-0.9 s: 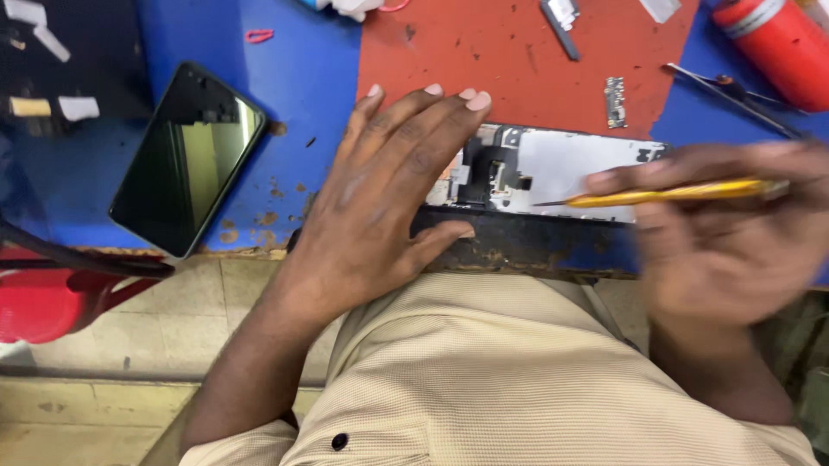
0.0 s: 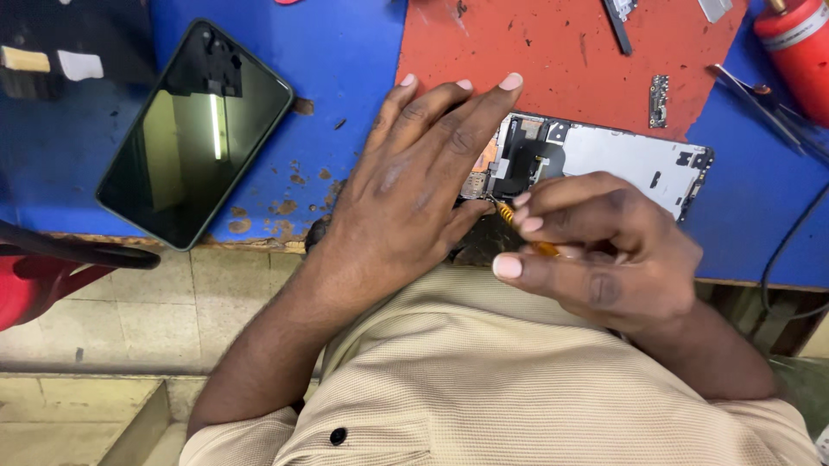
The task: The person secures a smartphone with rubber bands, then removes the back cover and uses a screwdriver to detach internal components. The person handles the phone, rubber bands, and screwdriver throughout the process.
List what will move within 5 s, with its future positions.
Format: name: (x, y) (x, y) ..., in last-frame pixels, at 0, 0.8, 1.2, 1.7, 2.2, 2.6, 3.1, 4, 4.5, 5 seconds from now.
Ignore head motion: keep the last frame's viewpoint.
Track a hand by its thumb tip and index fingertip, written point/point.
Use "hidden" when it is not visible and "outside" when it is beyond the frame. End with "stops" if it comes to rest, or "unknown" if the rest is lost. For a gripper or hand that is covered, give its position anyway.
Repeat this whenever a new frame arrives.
yellow precision screwdriver: (541, 243) hidden hidden (531, 221) (593, 216) (613, 120) hidden hidden (580, 107) (608, 124)
left hand: (486, 207)/(508, 81) (486, 208)/(506, 87) (487, 208)/(508, 85) (488, 208)/(511, 85) (499, 203)/(484, 189) (497, 207)/(484, 201) (499, 212)/(492, 201) (497, 146)/(460, 133) (489, 124)/(481, 98) (511, 132)/(502, 103)
right hand: (504, 258)/(503, 256) (520, 210)/(520, 211) (526, 208)/(517, 212) (502, 220)/(521, 217) (588, 183)/(630, 170) (587, 113)/(625, 81) (588, 126)/(568, 117) (578, 129)/(550, 96) (534, 118)/(556, 66) (578, 116)/(613, 75)

